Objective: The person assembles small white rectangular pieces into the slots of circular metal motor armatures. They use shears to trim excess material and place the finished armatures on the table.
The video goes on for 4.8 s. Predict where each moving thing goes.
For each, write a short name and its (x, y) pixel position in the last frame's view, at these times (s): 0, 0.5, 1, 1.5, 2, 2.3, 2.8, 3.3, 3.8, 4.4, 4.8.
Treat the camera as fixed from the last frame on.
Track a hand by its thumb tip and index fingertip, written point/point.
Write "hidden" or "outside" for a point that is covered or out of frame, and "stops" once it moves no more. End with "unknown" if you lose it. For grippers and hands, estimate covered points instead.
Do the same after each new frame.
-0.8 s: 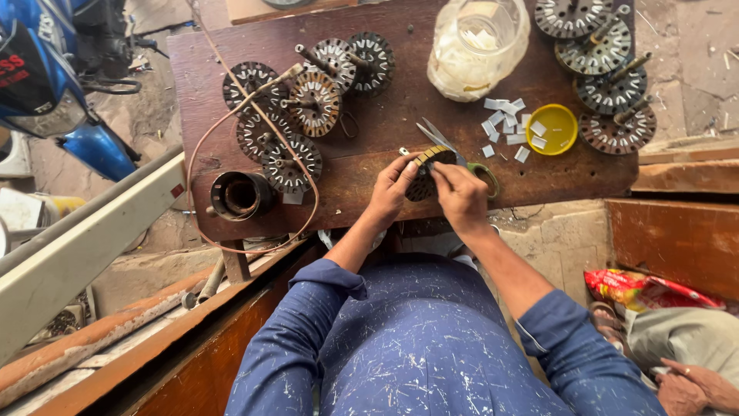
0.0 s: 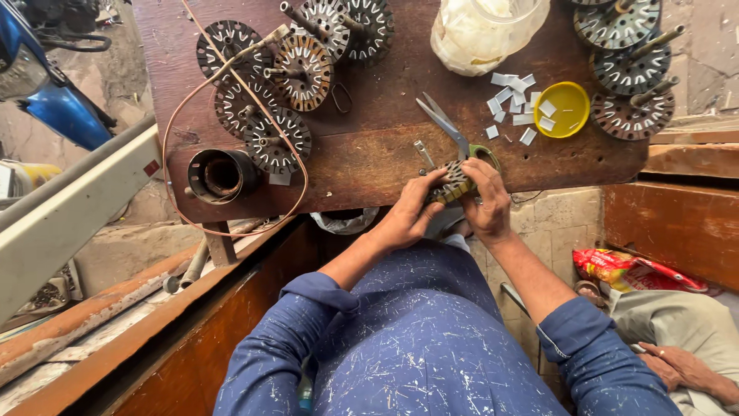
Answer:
dark slotted motor armature with yellowish rim: (454, 183) (426, 156) (434, 148) (439, 148) (439, 148) (439, 148) (439, 148) (427, 146) (425, 152) (428, 148) (432, 146)
green-handled shears: (464, 147) (464, 147) (464, 147) (463, 146) (448, 175) (447, 175) (480, 137) stops
small white rectangular piece: hidden hidden (485, 115) (437, 120) (434, 134) (436, 141) (440, 163) hidden hidden hidden hidden
left hand: (439, 207)/(442, 169) (421, 144)/(418, 132) (426, 145)/(420, 125) (430, 125)/(432, 112) (429, 140)/(432, 129) (429, 148)/(432, 138) (436, 166)/(439, 157) (416, 141)/(422, 126) (411, 150)/(419, 131) (426, 143)/(416, 131) (430, 146)/(418, 125)
right hand: (460, 187)/(467, 165) (500, 111)/(504, 97) (480, 109)/(482, 103) (469, 170)/(474, 136) (431, 223)/(449, 160) (433, 214)/(448, 159) (452, 164)/(447, 155) (436, 143)/(440, 142) (431, 148)/(437, 139) (489, 97)/(495, 81) (475, 104)/(478, 97)

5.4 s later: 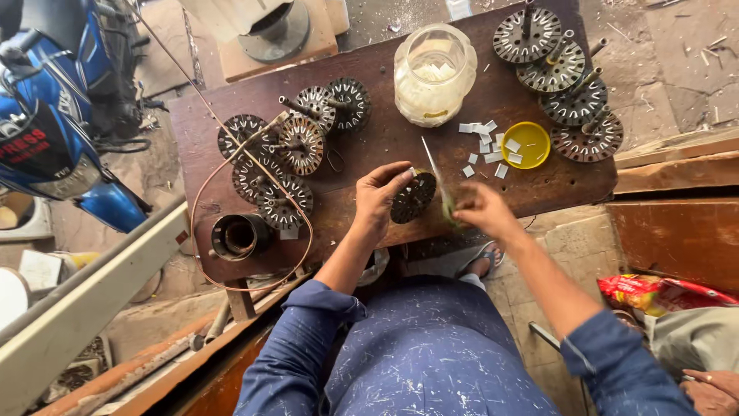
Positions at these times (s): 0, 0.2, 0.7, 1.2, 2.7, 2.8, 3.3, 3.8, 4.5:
green-handled shears: (442, 188) (422, 227) (431, 214) (448, 239) (447, 181) stops
left hand: (410, 174)/(409, 164) (414, 179)/(415, 169) (410, 181)/(411, 171) (414, 181)/(416, 171) (390, 194)/(397, 184) (391, 195)/(398, 185) (392, 193)/(400, 183) (395, 191)/(402, 181) (400, 187)/(409, 178)
right hand: (453, 216)/(453, 186) (421, 229)/(427, 206) (402, 241)/(430, 208) (430, 258)/(444, 215) (406, 204)/(406, 199) (405, 201)/(407, 197) (408, 200)/(408, 195) (410, 202)/(410, 198) (409, 194)/(412, 193)

